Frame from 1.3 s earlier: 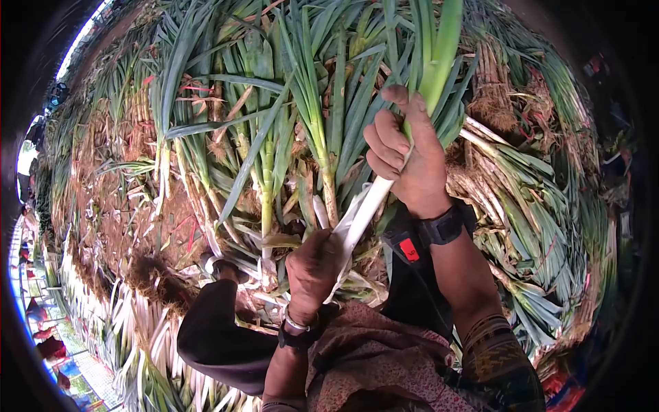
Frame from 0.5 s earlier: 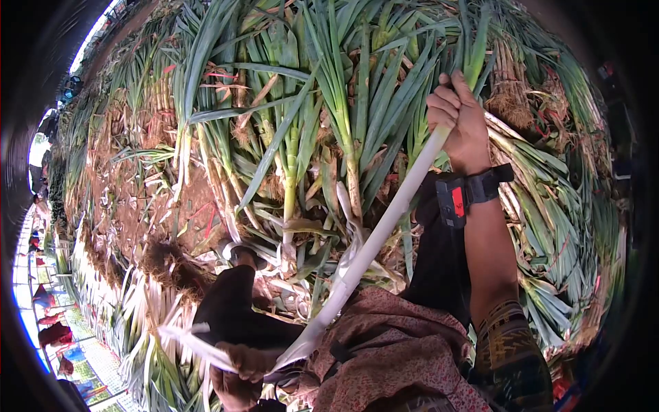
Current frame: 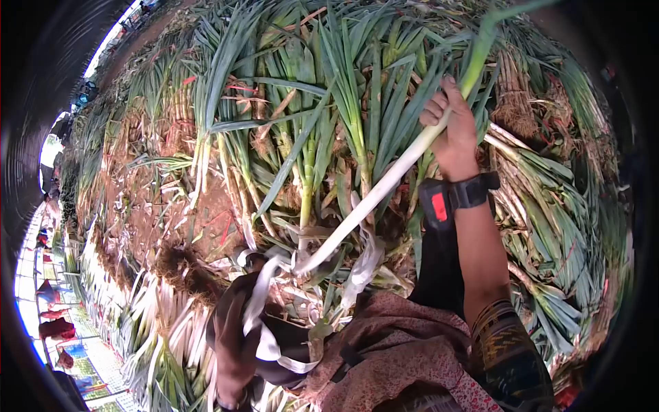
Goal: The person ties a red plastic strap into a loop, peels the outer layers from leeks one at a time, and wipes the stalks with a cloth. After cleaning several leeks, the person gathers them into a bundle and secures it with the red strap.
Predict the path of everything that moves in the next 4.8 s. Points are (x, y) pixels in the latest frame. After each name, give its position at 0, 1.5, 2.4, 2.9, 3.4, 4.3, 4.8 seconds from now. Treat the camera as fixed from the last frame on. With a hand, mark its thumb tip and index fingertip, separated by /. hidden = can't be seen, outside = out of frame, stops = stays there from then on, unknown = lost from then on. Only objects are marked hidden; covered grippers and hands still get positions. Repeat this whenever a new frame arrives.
long slender leek: (424, 140) (404, 233) (406, 297) (427, 228) (392, 302) (400, 275) (428, 238)
left hand: (247, 326)/(232, 303) (247, 333)/(225, 312) (281, 382)/(274, 372) (198, 355)/(187, 343) (296, 357)/(285, 335) (318, 346)/(314, 326) (232, 347)/(234, 329)
right hand: (451, 80)/(446, 85) (528, 133)/(512, 116) (527, 138)/(518, 151) (538, 140)/(534, 155) (550, 155)/(530, 123) (518, 191)/(493, 99) (545, 161)/(527, 101)

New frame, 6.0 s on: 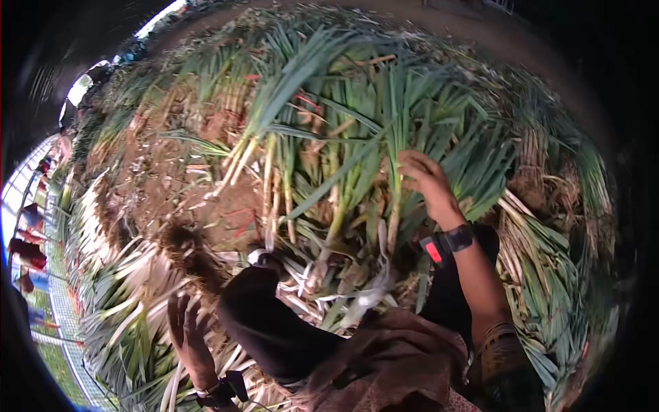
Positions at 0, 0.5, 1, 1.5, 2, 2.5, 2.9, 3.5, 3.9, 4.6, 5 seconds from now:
thick leek with broad leaves: (344, 201) (344, 201) (348, 189) (387, 138) (449, 168) (457, 178) (459, 172) (460, 179) (470, 179) (448, 198) (453, 193)
left hand: (194, 319)/(185, 303) (403, 191)/(398, 168) (349, 221)/(336, 219) (406, 231)/(404, 226) (447, 184)/(439, 185) (366, 210)/(364, 212) (429, 200)/(423, 179) (438, 238)/(444, 229) (361, 331)/(373, 317) (306, 294)/(285, 263) (382, 283)/(371, 255)
right hand: (404, 169)/(401, 156) (455, 156)/(448, 151) (453, 152)/(447, 148) (448, 171)/(421, 136) (474, 150)/(462, 143) (484, 160)/(462, 153) (484, 148)/(469, 142) (479, 151)/(474, 150) (490, 148)/(487, 147) (489, 150)/(482, 150) (494, 145)/(482, 143)

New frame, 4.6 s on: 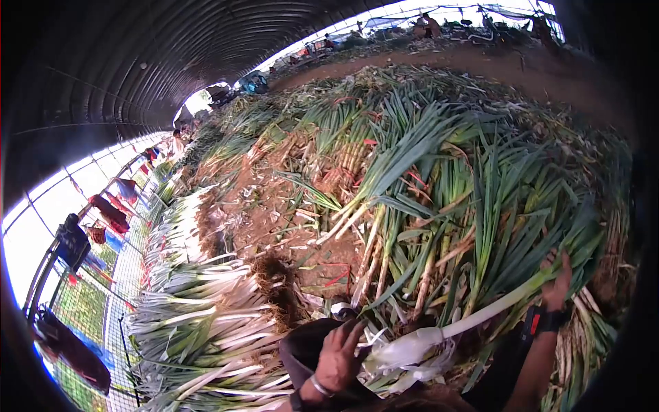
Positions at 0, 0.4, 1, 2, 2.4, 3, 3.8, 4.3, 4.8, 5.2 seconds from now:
thick leek with broad leaves: (520, 293) (521, 291) (514, 291) (521, 258) (509, 300) (347, 301) hidden hidden hidden hidden
forked double-stalk leek: (477, 280) (477, 280) (477, 280) (477, 280) (477, 280) (477, 280) (477, 280) (477, 280) (454, 273) (461, 282)
left hand: (369, 350)/(363, 322) (435, 359)/(435, 334) (433, 353)/(445, 340) (358, 379)/(359, 353) (413, 367)/(423, 342) (327, 393)/(329, 374) (332, 318)/(325, 294) (457, 316)/(449, 305) (451, 302)/(449, 299) (448, 312)/(463, 307)
right hand: (564, 248)/(558, 248) (566, 246)/(556, 243) (540, 251)/(537, 241) (550, 225)/(549, 220) (567, 247)/(562, 235) (355, 229)/(349, 209) (481, 254)/(480, 246) (540, 243)/(535, 236) (527, 242)/(522, 238) (480, 259)/(469, 255)

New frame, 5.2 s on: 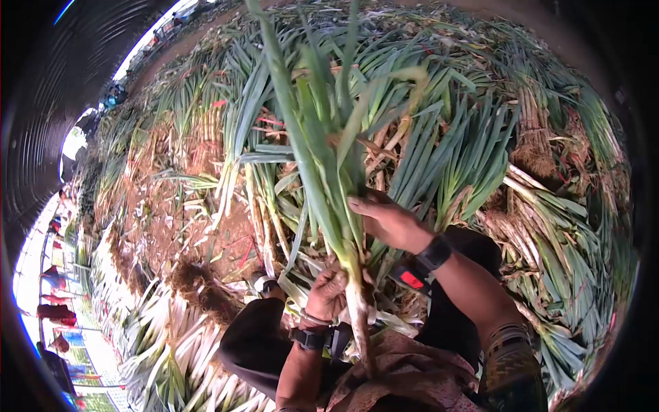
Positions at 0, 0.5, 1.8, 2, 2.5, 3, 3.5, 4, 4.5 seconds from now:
forked double-stalk leek: (342, 232) (409, 184) (406, 169) (412, 175) (413, 173) (429, 188) (405, 186) (440, 184) (427, 190)
left hand: (341, 275)/(361, 258) (351, 250)/(354, 249) (399, 226)/(382, 202) (402, 219)/(386, 203) (396, 210)/(386, 214) (318, 279)/(307, 279) (388, 197)/(386, 197) (213, 239)/(209, 227) (406, 246)/(403, 236)
right hand: (350, 199)/(336, 196) (425, 146)/(421, 132) (406, 174)/(396, 159) (415, 171)/(404, 159) (403, 174)/(403, 165) (452, 146)/(440, 140) (404, 168)/(392, 162) (455, 137)/(443, 151) (444, 144)/(405, 135)

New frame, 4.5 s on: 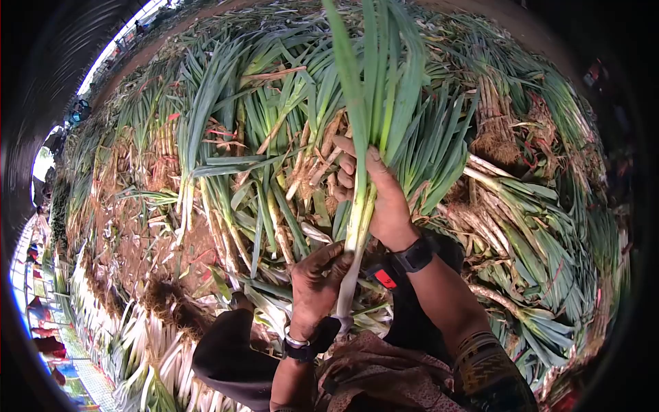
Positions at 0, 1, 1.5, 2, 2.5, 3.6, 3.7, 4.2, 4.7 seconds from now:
forked double-stalk leek: (364, 198) (346, 217) (345, 223) (361, 219) (396, 177) (366, 148) (347, 160) (254, 238) (206, 308)
left hand: (348, 257)/(345, 246) (326, 264)/(333, 255) (314, 281)/(311, 279) (271, 286)/(269, 287) (282, 274)/(266, 245) outside/(246, 406) (256, 387)/(254, 381) (262, 338)/(259, 322) (226, 369)/(220, 359)
right hand: (375, 148)/(336, 141) (345, 185)/(311, 172) (352, 178)/(316, 169) (360, 188)/(343, 177) (420, 125)/(411, 113) (369, 100)/(372, 107) (349, 104)/(349, 104) (199, 272)/(192, 177) (195, 317)/(169, 254)

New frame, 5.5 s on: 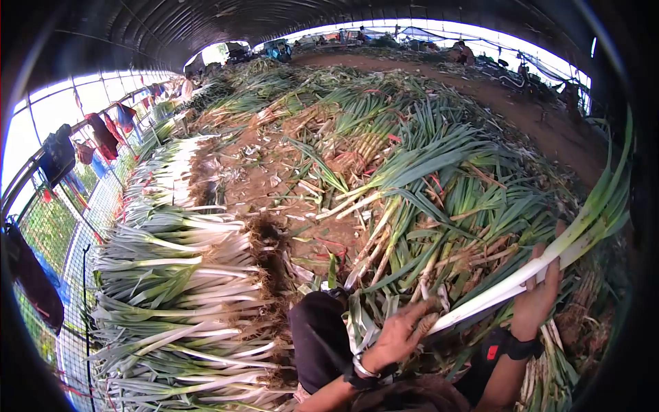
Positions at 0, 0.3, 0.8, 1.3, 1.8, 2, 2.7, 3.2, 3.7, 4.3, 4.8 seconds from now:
forked double-stalk leek: (541, 266) (531, 256) (537, 237) (528, 231) (548, 256) (546, 257) (501, 303) (543, 294) (532, 301) (535, 295) (548, 279)
left hand: (436, 325)/(434, 301) (454, 331)/(449, 311) (428, 321)/(420, 307) (441, 313)/(434, 301) (427, 338)/(427, 323) (422, 339)/(421, 325) (451, 339)/(452, 320) (457, 344)/(463, 324) (456, 350)/(458, 340) (459, 342)/(455, 336) (448, 326)/(443, 312)
right hand: (556, 252)/(558, 228) (561, 237)/(565, 210) (551, 240)/(544, 217) (487, 270)/(514, 236) (573, 238)/(570, 231) (581, 236)/(580, 228) (518, 286)/(525, 270) (560, 280)/(570, 253) (571, 275)/(575, 250) (570, 268)/(575, 248) (572, 260)/(589, 242)

